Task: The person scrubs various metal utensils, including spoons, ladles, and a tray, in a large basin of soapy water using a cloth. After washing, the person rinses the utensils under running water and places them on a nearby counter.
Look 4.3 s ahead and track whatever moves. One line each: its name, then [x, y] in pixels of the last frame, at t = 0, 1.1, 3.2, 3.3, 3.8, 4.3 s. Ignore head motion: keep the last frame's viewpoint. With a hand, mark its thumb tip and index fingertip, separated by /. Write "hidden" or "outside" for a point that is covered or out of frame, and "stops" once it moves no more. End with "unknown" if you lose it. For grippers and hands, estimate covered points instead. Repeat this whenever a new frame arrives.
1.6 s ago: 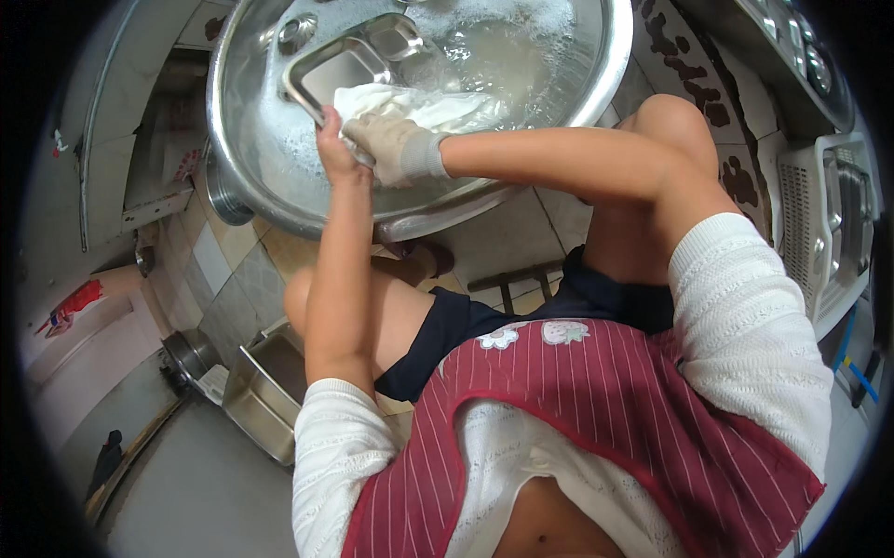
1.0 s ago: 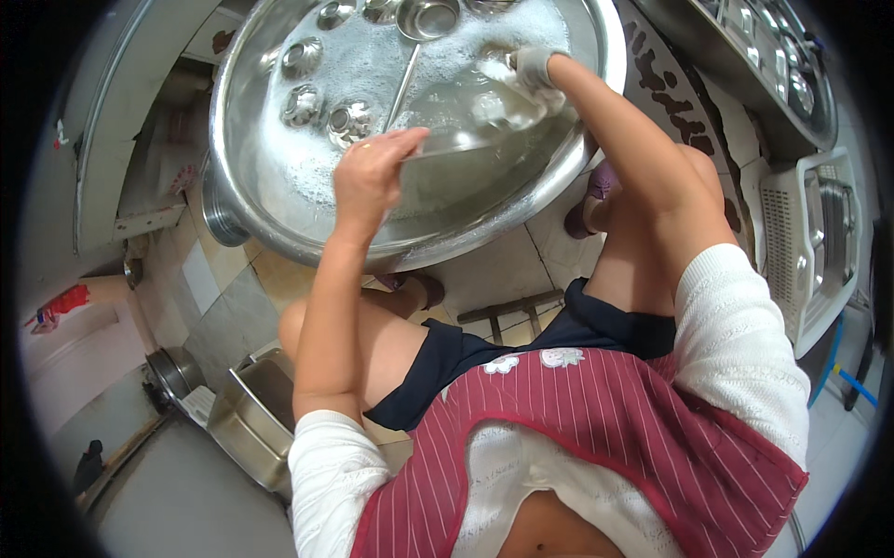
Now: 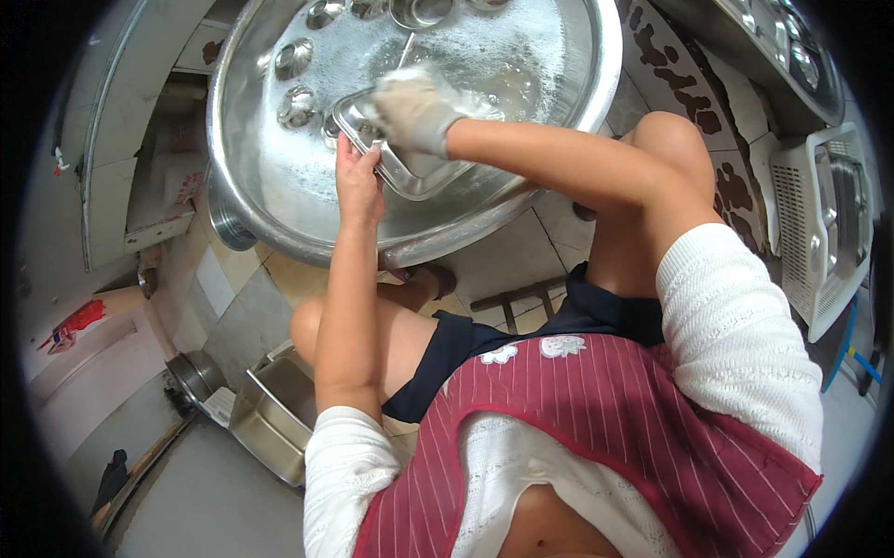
white cloth: [454, 100] [445, 134] [454, 69] [450, 70] [437, 136] [506, 94]
steel compartment tray: [402, 142] [370, 133] outside stops
small steel bowl: [335, 128] [335, 128] [435, 115] [435, 118] [456, 154] [441, 51]
left hand: [379, 145]/[361, 120] [314, 138]/[317, 131] [402, 120]/[427, 122] [403, 123]/[430, 128] [422, 122]/[444, 139] [386, 60]/[362, 29]
right hand: [388, 119]/[380, 111] [436, 151]/[432, 137] [442, 59]/[436, 75] [434, 68]/[436, 78] [441, 158]/[435, 157] [472, 160]/[469, 148]

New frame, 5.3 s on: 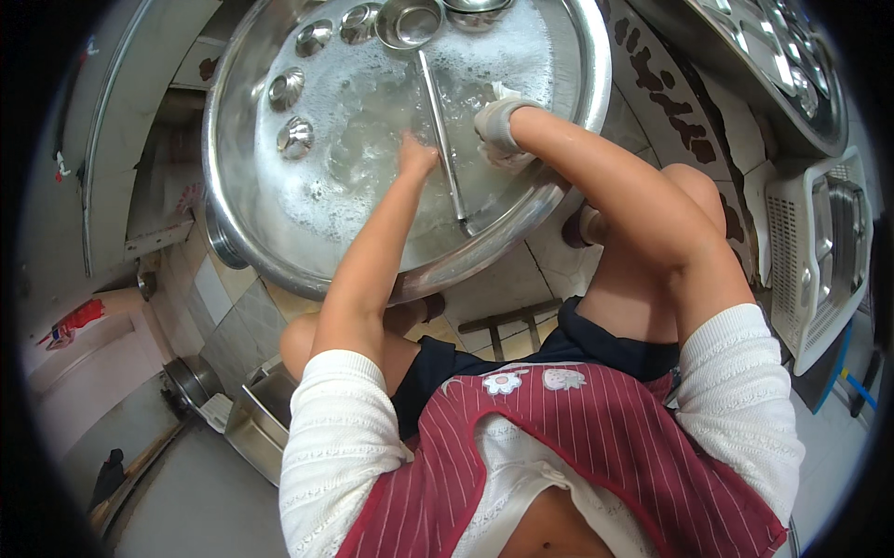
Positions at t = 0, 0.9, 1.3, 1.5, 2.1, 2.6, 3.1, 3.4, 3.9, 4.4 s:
white cloth: [500, 128] [490, 116] [401, 154] [396, 123] [412, 118] [435, 124] [379, 153] [359, 173] [380, 167] [470, 109]
steel compartment tray: hidden [360, 121] [376, 174] [380, 171] [368, 188] [340, 176] [344, 151] [332, 159] [327, 148] [402, 182]
left hand: [437, 146]/[405, 132] [359, 148]/[353, 153] [354, 192]/[337, 175] [368, 196]/[345, 166] [349, 216]/[338, 173] [319, 199]/[304, 174] [312, 174]/[318, 160] [292, 182]/[303, 161] [318, 172]/[306, 159] [338, 189]/[361, 169]
right hand: [509, 157]/[508, 151] [502, 147]/[498, 134] [364, 128]/[363, 121] [367, 158]/[368, 141] [385, 151]/[381, 127] [409, 172]/[396, 141] [364, 202]/[351, 181] [390, 206]/[381, 203] [388, 201]/[383, 187] [453, 134]/[450, 120]

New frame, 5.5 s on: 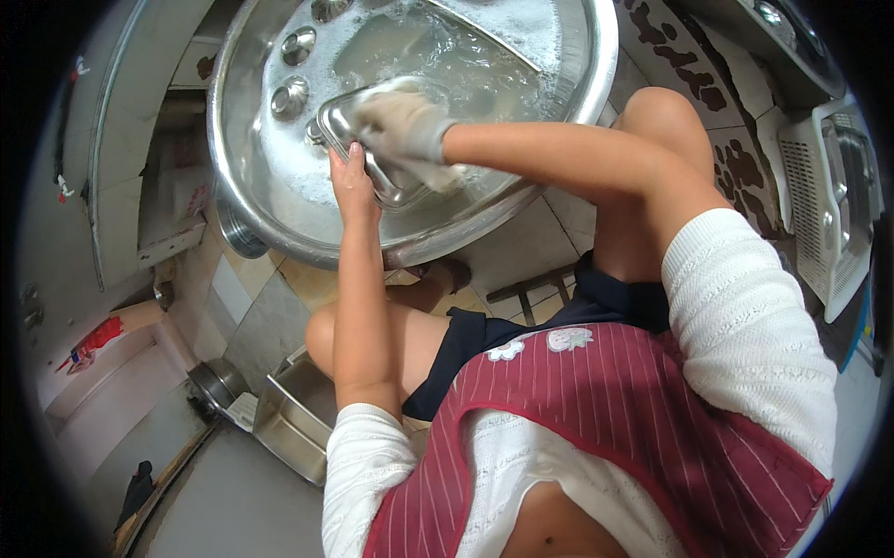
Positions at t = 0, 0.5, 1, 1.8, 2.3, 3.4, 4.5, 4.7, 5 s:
white cloth: [412, 151] [469, 125] [384, 114] [442, 145] [497, 107] [518, 66] [508, 80] [516, 65] [503, 75]
steel compartment tray: [384, 139] [397, 144] [362, 156] [367, 88] [388, 84] hidden hidden hidden hidden
small steel bowl: [319, 131] [319, 131] [319, 131] [319, 131] [319, 131] [319, 131] [319, 131] [333, 136] [338, 116]
left hand: [360, 141]/[351, 122] [343, 142]/[354, 141] [311, 150]/[325, 150] [358, 122]/[360, 127] [421, 133]/[414, 93] [399, 31]/[390, 25] [397, 160]/[381, 132] [314, 143]/[304, 137] [323, 136]/[336, 135]
right hand: [370, 129]/[366, 126] [426, 94]/[436, 84] [390, 138]/[373, 122] [433, 153]/[432, 135] [512, 119]/[501, 95] [534, 105]/[519, 92] [523, 111]/[522, 101] [539, 117]/[520, 102] [537, 114]/[517, 102]

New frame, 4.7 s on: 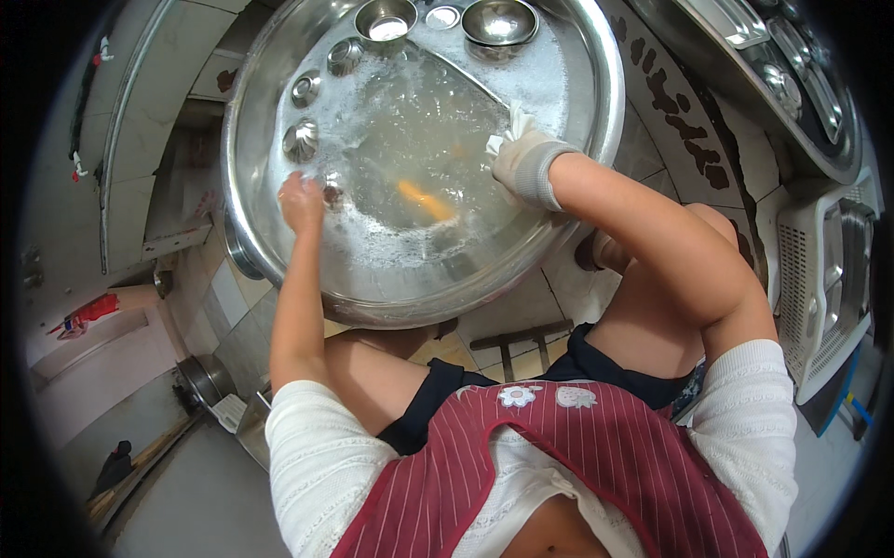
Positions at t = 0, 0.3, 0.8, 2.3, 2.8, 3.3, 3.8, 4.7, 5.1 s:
white cloth: [508, 139] [495, 149] [429, 142] [446, 123] [480, 135] [442, 164] [477, 159] [488, 143] [484, 142]
small steel bowl: [330, 193] [338, 161] [417, 199] [459, 192] [444, 148] [457, 205] [463, 205] [443, 18] hidden
small steel bowl: hidden hidden hidden [327, 254] [327, 254] [327, 254] [327, 254] [327, 254] [348, 175]
left hand: [312, 190]/[303, 183] [322, 181]/[335, 179] [409, 201]/[404, 191] [443, 180]/[441, 168] [423, 167]/[434, 165] [446, 204]/[452, 197] [422, 185]/[440, 191] [443, 22]/outside [394, 181]/[365, 165]
right hand: [526, 196]/[510, 177] [524, 193]/[507, 177] [404, 183]/[406, 173] [431, 133]/[431, 142] [471, 100]/[449, 123] [463, 208]/[462, 199] [435, 209]/[436, 196] [484, 191]/[470, 175] [476, 165]/[478, 150]

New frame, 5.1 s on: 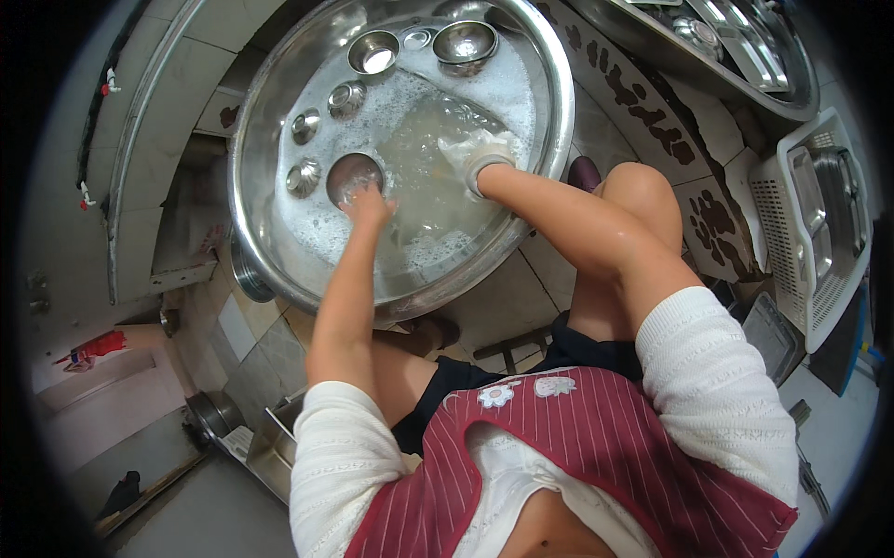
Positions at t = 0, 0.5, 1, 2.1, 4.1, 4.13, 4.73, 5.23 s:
white cloth: [475, 151] [435, 141] [449, 161] [425, 180] [464, 204] [460, 219] [483, 197] [456, 168]
small steel bowl: [355, 181] [434, 191] [382, 197] [420, 213] hidden hidden hidden hidden
small steel bowl: [303, 177] [303, 177] [303, 177] [303, 177] [424, 218] [417, 229] [418, 171] [424, 200]
left hand: [397, 192]/[370, 179] [434, 196]/[436, 185] [407, 187]/[404, 173] [404, 189]/[429, 198] [434, 213]/[426, 201] [434, 220]/[424, 209] [405, 180]/[415, 176] [412, 205]/[408, 187]
right hand: [469, 171]/[471, 159] [414, 146]/[424, 156] [422, 139]/[410, 166] [428, 203]/[438, 194] [400, 172]/[411, 162] [395, 190]/[405, 173] [442, 107]/[423, 133] [433, 179]/[451, 146]

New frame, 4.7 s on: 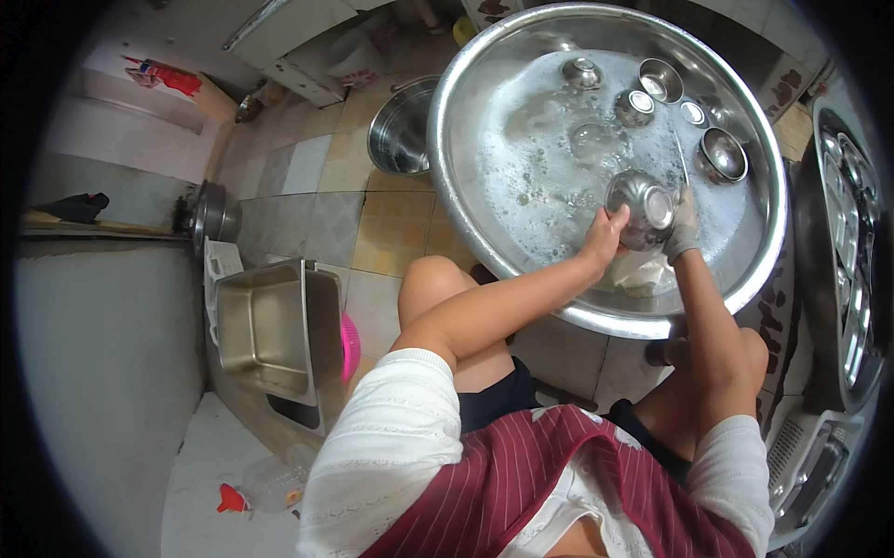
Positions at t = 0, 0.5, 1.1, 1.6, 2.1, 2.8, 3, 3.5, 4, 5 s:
white cloth: [645, 268] [647, 230] [617, 239] [645, 214] [648, 223] [651, 234] [657, 240] [647, 205] [613, 245] [625, 252]
small steel bowl: [640, 209] [620, 231] [611, 204] [592, 187] [605, 191] hidden hidden hidden hidden hidden
small steel bowl: hidden hidden hidden hidden hidden [678, 154] [650, 186] [631, 233] [603, 207] [597, 250]
left hand: [624, 204]/[619, 205] [603, 224]/[603, 206] [595, 225]/[590, 183] [573, 190]/[580, 159] [588, 175]/[604, 154] [664, 171]/[672, 167] [627, 201]/[631, 200] [628, 231]/[632, 229] [608, 214]/[605, 214] [603, 218]/[594, 226]
right hand: [681, 183]/[649, 183] [628, 221]/[655, 211] [612, 220]/[617, 216] [638, 235]/[645, 227] [639, 248]/[648, 245] [647, 238]/[652, 244] [646, 234]/[655, 232] [638, 192]/[636, 199] [625, 203]/[597, 200] [587, 251]/[594, 244]

